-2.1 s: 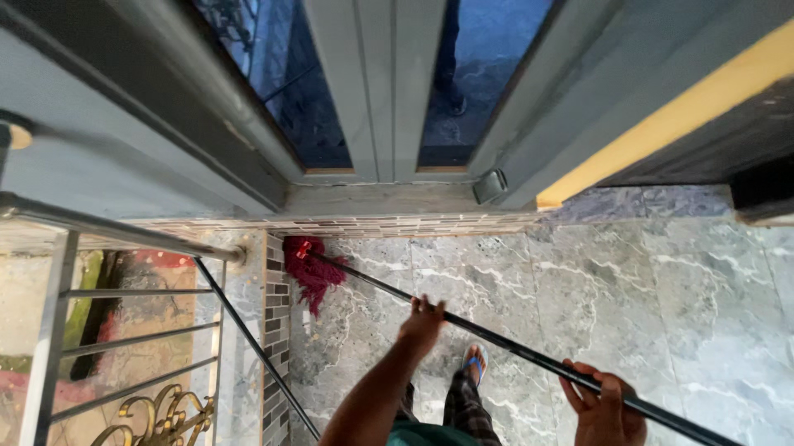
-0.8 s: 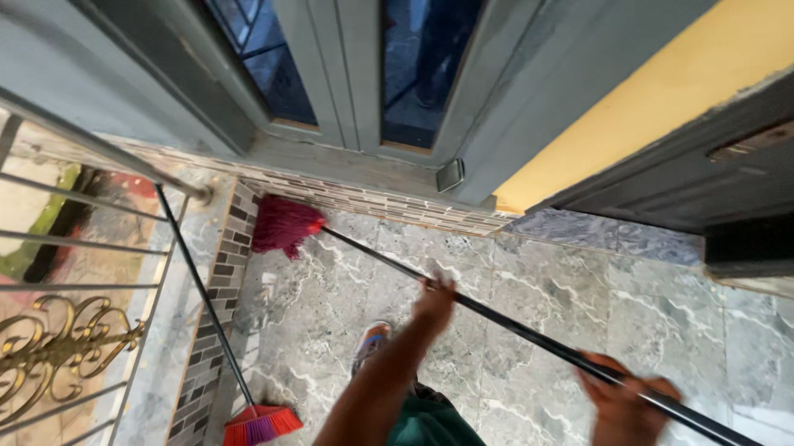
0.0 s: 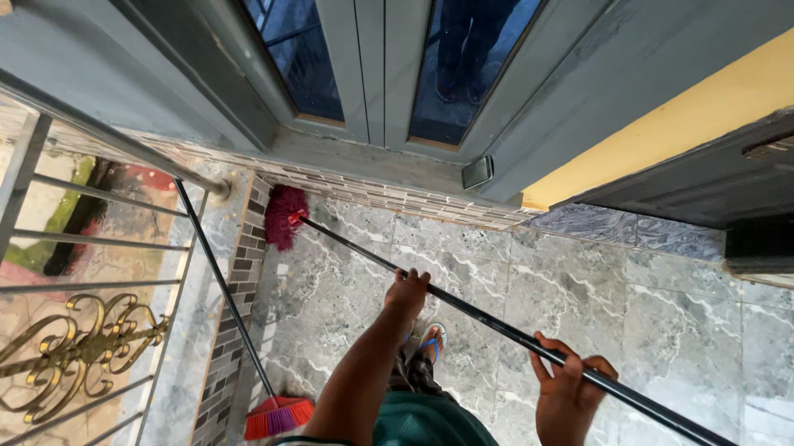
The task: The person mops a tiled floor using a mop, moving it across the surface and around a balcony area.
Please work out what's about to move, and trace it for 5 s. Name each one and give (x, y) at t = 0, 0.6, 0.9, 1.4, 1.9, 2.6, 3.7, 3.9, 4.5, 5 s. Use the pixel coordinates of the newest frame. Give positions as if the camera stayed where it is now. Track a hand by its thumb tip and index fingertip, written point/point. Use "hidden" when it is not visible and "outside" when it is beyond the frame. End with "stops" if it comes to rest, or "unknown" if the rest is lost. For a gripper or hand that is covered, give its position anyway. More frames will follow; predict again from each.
maroon string mop with black handle: (385, 264) (465, 284) (419, 273) (499, 294) (529, 288) (557, 275) (669, 291) (645, 285) (549, 277) (623, 282)
left hand: (422, 293)/(428, 278) (532, 324)/(527, 309) (460, 292)/(465, 284) (538, 316)/(542, 298) (569, 315)/(571, 302) (608, 309)/(610, 295) (732, 318)/(726, 303) (702, 306)/(696, 294) (585, 301)/(589, 289) (696, 313)/(693, 298)
right hand: (570, 357)/(581, 365) (723, 403)/(740, 420) (636, 348)/(662, 356) (773, 395)/(793, 401) outside outside outside outside outside outside

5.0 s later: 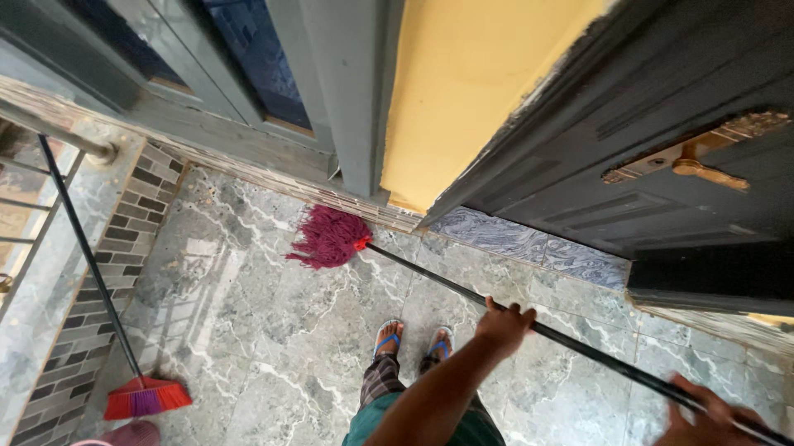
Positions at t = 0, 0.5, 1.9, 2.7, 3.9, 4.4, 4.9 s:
maroon string mop with black handle: (462, 291) (465, 276) (576, 320) (362, 283) (329, 364) (353, 417) (190, 408)
left hand: (531, 332)/(533, 317) (498, 300)/(503, 286) (599, 360)/(599, 344) (383, 314)/(385, 304) (374, 381)/(381, 351) (421, 435)/(423, 419) (259, 417)/(262, 401)
right hand: (664, 369)/(680, 382) (616, 325)/(615, 328) outside (502, 349)/(505, 352) outside outside outside

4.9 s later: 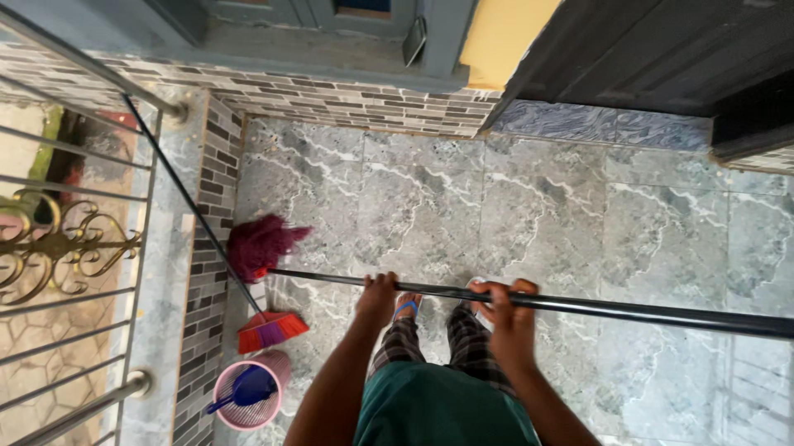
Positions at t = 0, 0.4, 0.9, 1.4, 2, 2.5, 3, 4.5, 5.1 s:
maroon string mop with black handle: (347, 280) (387, 303) (445, 342) (383, 350) (412, 349) (351, 334) (395, 315) (307, 173) (355, 149)
left hand: (396, 296)/(393, 284) (437, 326)/(440, 300) (497, 350)/(502, 329) (426, 355)/(427, 333) (468, 365)/(475, 349) (407, 345)/(409, 324) (457, 331)/(464, 320) (360, 203)/(372, 191) (401, 183)/(420, 171)
right hand: (500, 289)/(507, 289) (582, 340)/(591, 341) (684, 389)/(696, 389) (557, 394)/(559, 387) (637, 417)/(638, 411) (520, 410)/(516, 404) (611, 391)/(608, 382) (456, 184)/(453, 185) (527, 196)/(526, 201)

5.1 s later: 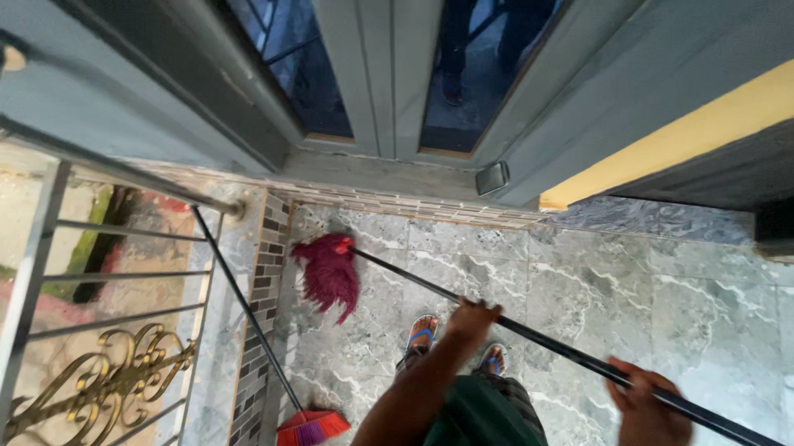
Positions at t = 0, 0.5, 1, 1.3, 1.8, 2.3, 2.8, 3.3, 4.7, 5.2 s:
maroon string mop with black handle: (437, 290) (454, 282) (595, 301) (540, 290) (593, 312) (648, 293) (665, 283) (753, 286) (782, 282) outside
left hand: (482, 323)/(499, 309) (482, 307)/(497, 290) (633, 339)/(645, 328) (564, 308)/(558, 311) (601, 348)/(619, 323) (658, 329)/(665, 319) (649, 323)/(661, 308) (758, 332)/(772, 307) (758, 310)/(755, 298) outside
right hand: (641, 381)/(637, 381) (640, 356)/(634, 350) outside (769, 379)/(757, 373) outside outside outside outside outside outside

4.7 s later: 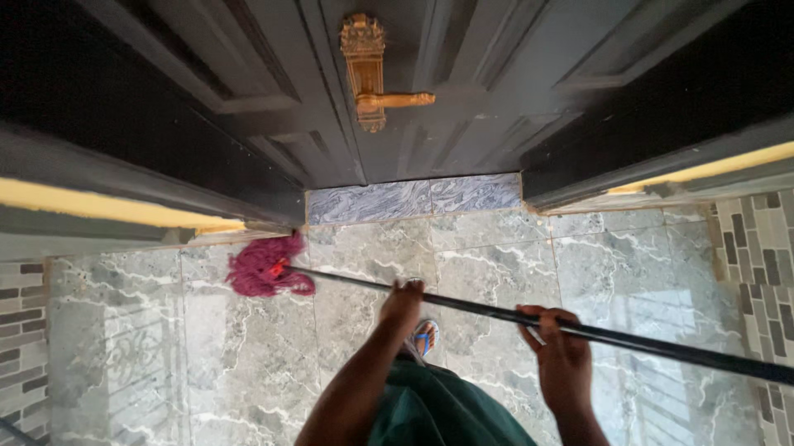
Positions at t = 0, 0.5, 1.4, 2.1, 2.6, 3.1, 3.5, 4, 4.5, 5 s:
maroon string mop with black handle: (376, 286) (453, 273) (507, 265) (528, 251) (467, 239) (552, 222) (474, 209) (542, 216) (632, 215) (527, 221)
left hand: (416, 303)/(417, 290) (504, 300)/(509, 286) (561, 287)/(565, 265) (588, 274)/(595, 261) (504, 261)/(512, 247) (598, 248)/(613, 233) (511, 228)/(521, 218) (576, 244)/(588, 225) (682, 244)/(693, 236) (545, 250)/(557, 238)
right hand: (550, 319)/(544, 316) (710, 331)/(700, 338) outside outside (667, 290)/(660, 288) outside/(788, 253) (667, 244)/(663, 239) outside outside (765, 276)/(754, 275)

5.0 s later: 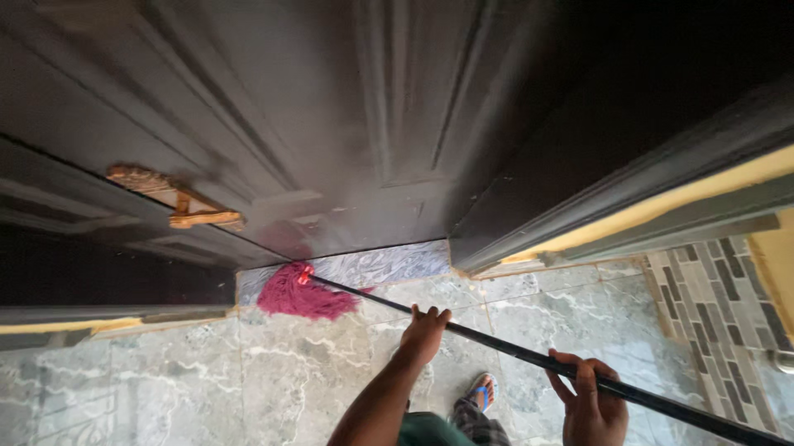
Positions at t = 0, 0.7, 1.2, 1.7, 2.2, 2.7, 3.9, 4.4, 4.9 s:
maroon string mop with black handle: (395, 306) (558, 322) (493, 359) (481, 370) (427, 386) (414, 403) (570, 417) (667, 392) (597, 368)
left hand: (434, 328)/(447, 314) (603, 358)/(623, 350) (523, 365)/(538, 348) (527, 381)/(534, 354) (482, 392)/(486, 372) (457, 409)/(458, 392) (578, 423)/(584, 403) (707, 424)/(709, 418) (607, 392)/(614, 380)
right hand: (587, 366)/(582, 364) outside (757, 424)/(731, 414) (727, 417)/(724, 412) outside outside outside outside outside

